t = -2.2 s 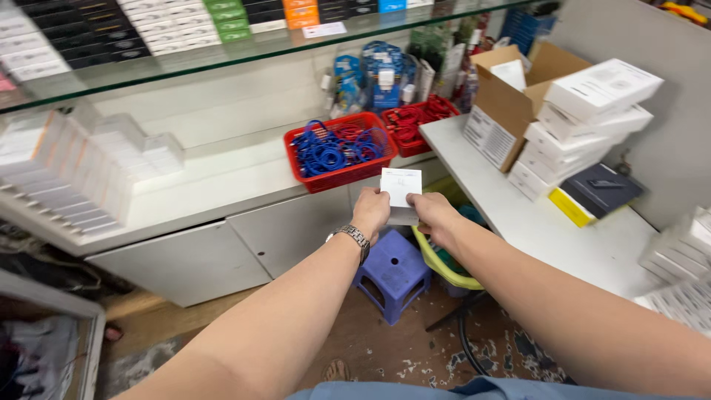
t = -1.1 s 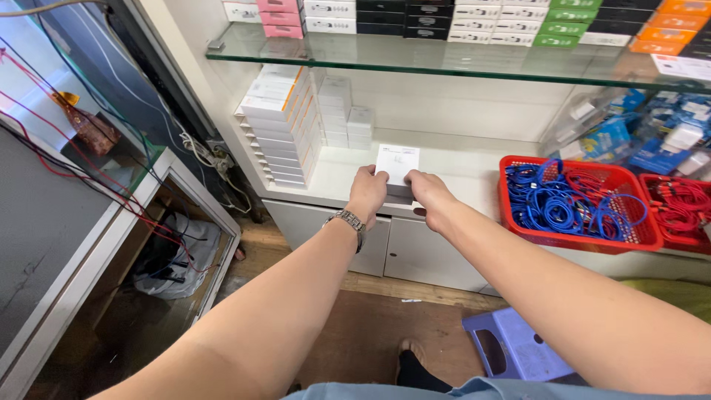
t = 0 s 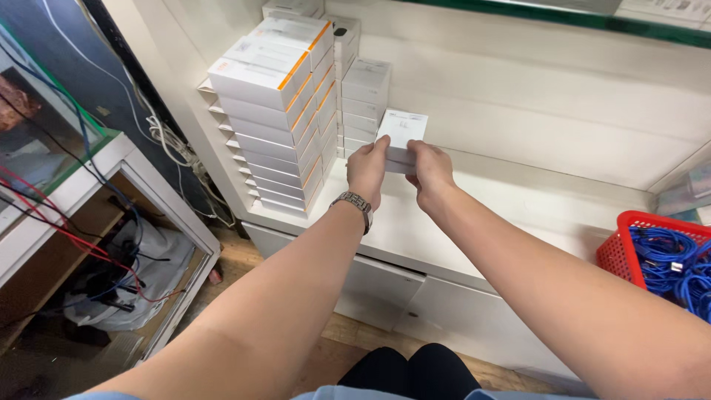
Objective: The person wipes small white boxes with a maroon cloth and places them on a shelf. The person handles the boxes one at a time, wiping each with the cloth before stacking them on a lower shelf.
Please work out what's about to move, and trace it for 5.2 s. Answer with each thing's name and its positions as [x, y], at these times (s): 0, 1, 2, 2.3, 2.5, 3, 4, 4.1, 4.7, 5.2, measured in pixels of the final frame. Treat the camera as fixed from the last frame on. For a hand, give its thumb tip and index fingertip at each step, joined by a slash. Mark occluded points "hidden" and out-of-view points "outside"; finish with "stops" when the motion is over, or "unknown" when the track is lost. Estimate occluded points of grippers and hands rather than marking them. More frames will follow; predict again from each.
small stack of white charger boxes: [401, 137] [395, 106] [398, 111] [398, 111] [398, 111] [398, 111] hidden hidden hidden hidden
left hand: [386, 138]/[384, 148] [378, 112]/[386, 115] [446, 147]/[445, 156] [532, 174]/[528, 184] [655, 216]/[635, 225] outside unknown
right hand: [413, 141]/[412, 145] [401, 121]/[400, 125] [456, 150]/[436, 142] [547, 179]/[520, 170] [650, 229]/[620, 219] outside unknown

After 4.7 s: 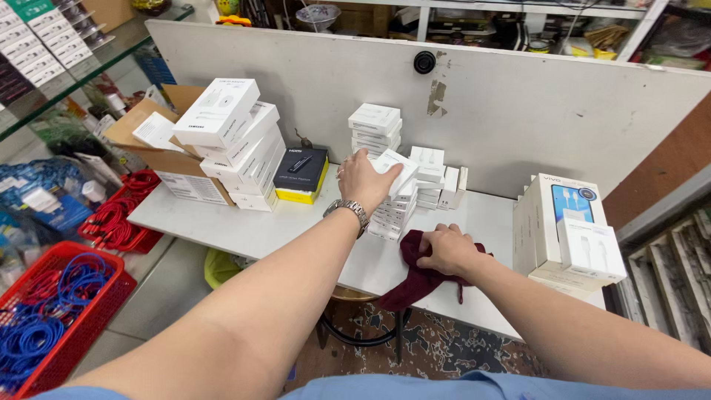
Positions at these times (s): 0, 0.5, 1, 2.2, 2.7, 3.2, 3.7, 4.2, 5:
maroon cloth: [424, 270] [416, 240] [354, 225] [319, 231] [319, 263] [374, 267] [382, 265] [382, 265] [397, 259]
small white cable box: [394, 169] [370, 164] [298, 204] [255, 205] [282, 216] [299, 227] [309, 225] [314, 220] [314, 220]
left hand: [398, 169]/[367, 154] [396, 170]/[359, 169] [301, 208]/[289, 195] [239, 200]/[240, 195] [263, 221]/[269, 217] [296, 226]/[285, 225] [297, 231]/[293, 225] [346, 179]/[346, 179] [381, 189]/[376, 168]
right hand: [424, 266]/[430, 252] [438, 194]/[420, 195] [343, 169]/[331, 151] [316, 174]/[308, 167] [297, 222]/[290, 203] [391, 270]/[380, 259] [320, 230]/[321, 228] [374, 222]/[374, 237] [424, 245]/[443, 237]

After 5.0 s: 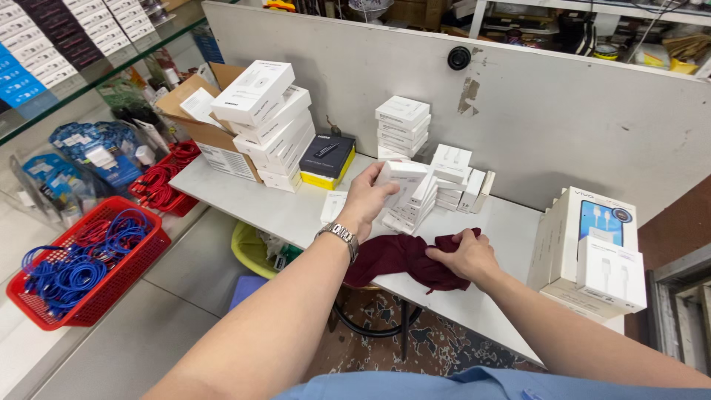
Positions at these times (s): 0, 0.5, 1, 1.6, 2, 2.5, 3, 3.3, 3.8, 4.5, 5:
maroon cloth: [409, 260] [411, 262] [453, 229] [457, 231] [473, 231] [468, 225] [458, 260] [462, 245] [462, 245] [462, 245] [463, 256]
small white cable box: [402, 181] [395, 197] [441, 191] [446, 192] [464, 192] [442, 173] [402, 196] [347, 197] [332, 205] stops
left hand: [398, 187]/[396, 166] [392, 208]/[393, 186] [452, 206]/[451, 187] [458, 203]/[458, 182] [465, 193]/[460, 174] [435, 173]/[427, 174] [391, 193]/[384, 175] [337, 195]/[325, 188] [318, 203]/[318, 199] [378, 170]/[374, 165] [432, 199]/[394, 168]
right hand: [438, 249]/[459, 245] [451, 238]/[453, 242] [466, 185]/[475, 187] [468, 178]/[472, 181] [508, 173]/[507, 174] [465, 187]/[484, 177] [449, 201]/[447, 219] [354, 206]/[354, 210] [337, 215]/[342, 210] [391, 233]/[392, 244] [492, 223]/[487, 231]

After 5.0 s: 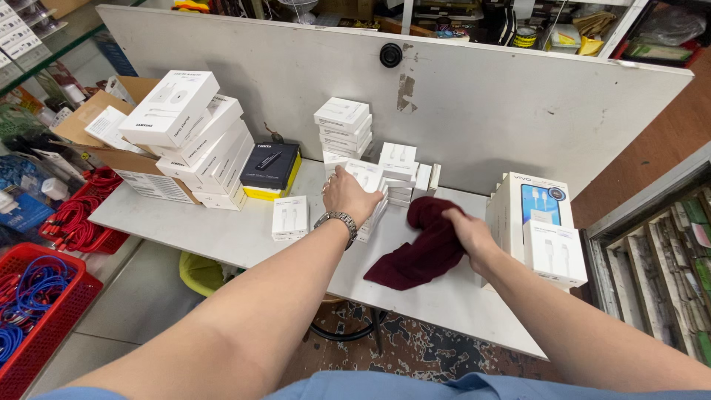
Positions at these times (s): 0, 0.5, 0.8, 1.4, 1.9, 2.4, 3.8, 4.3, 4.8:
maroon cloth: [422, 247] [425, 214] [415, 199] [423, 194] [416, 195] [417, 244] stops
small white cable box: [362, 178] [396, 180] [399, 168] [398, 175] [384, 172] [353, 196] hidden [291, 206] [291, 206]
small white cable box: hidden hidden hidden hidden hidden hidden [353, 183] [369, 185] [378, 188]
left hand: [384, 195]/[341, 168] [389, 170]/[385, 160] [405, 182]/[402, 163] [390, 169]/[384, 160] [366, 167]/[368, 163] [343, 196]/[326, 179] [291, 172]/[285, 160] [364, 175]/[346, 163] [371, 183]/[361, 186]
right hand: [445, 210]/[442, 218] [438, 159]/[436, 152] [429, 148]/[428, 139] [428, 140]/[422, 141] [420, 157]/[428, 143] [391, 196]/[395, 202] [295, 188]/[300, 188] [405, 181]/[417, 175] [393, 191]/[395, 192]

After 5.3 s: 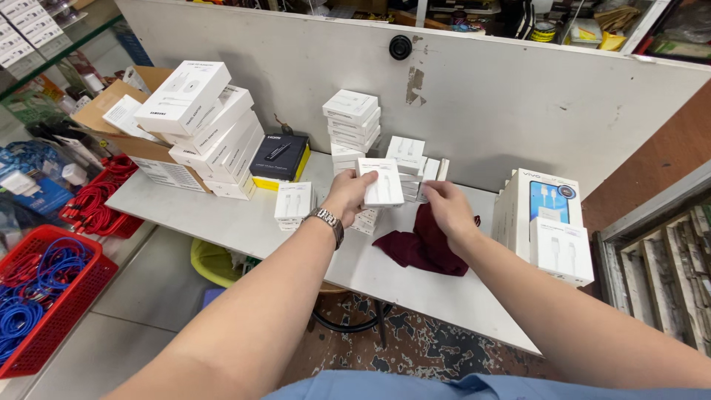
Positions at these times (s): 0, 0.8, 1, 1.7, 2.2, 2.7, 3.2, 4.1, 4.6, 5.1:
maroon cloth: [424, 246] [423, 211] [433, 217] [423, 211] [447, 225] [443, 210] [443, 210] [437, 241] [441, 206] [421, 204]
small white cable box: [380, 182] [411, 195] [416, 196] [414, 192] [396, 193] [301, 194] [288, 193] [295, 193] stops
small white cable box: hidden [369, 185] [369, 185] [369, 185] [369, 185] [369, 185] [369, 185] [384, 186] [411, 186] [399, 172]
left hand: [376, 175]/[371, 175] [419, 197]/[416, 188] [418, 205]/[418, 190] [416, 204]/[411, 184] [392, 184]/[389, 175] [289, 199]/[284, 186] [282, 199]/[282, 199] [396, 196]/[369, 181] [412, 216]/[396, 167] [400, 190]/[390, 170]
right hand: [422, 194]/[426, 188] [420, 162]/[428, 162] [437, 168]/[444, 168] [428, 165]/[431, 162] [441, 188]/[457, 178] [313, 200]/[323, 191] [295, 205]/[305, 195] [429, 242]/[444, 208] [462, 155]/[442, 159] [418, 161]/[417, 154]

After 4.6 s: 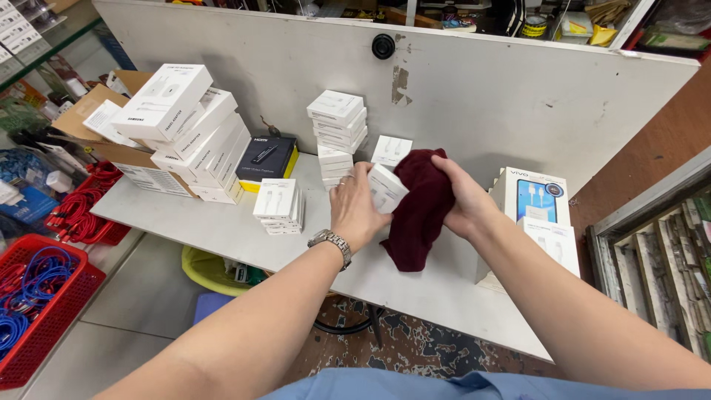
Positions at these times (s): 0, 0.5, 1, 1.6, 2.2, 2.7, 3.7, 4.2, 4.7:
maroon cloth: [419, 207] [398, 205] [422, 196] [429, 172] [408, 197] [425, 237] [425, 237] [425, 245] [383, 209]
small white cable box: [386, 188] [372, 175] [373, 180] [383, 189] [372, 171] [315, 195] [262, 184] stops
left hand: [388, 218]/[371, 170] [374, 192]/[364, 173] [380, 187]/[364, 169] [390, 194]/[377, 174] [371, 163]/[360, 158] [313, 190]/[297, 182] [269, 172]/[262, 151] [369, 212]/[338, 186] [363, 213]/[348, 192]
right hand: [433, 157]/[416, 160] [388, 163]/[388, 156] [408, 159]/[408, 151] [438, 133]/[439, 127] [400, 184]/[406, 159] [333, 194]/[334, 196] [299, 172]/[304, 184] [409, 239]/[433, 204] [369, 177]/[371, 174]

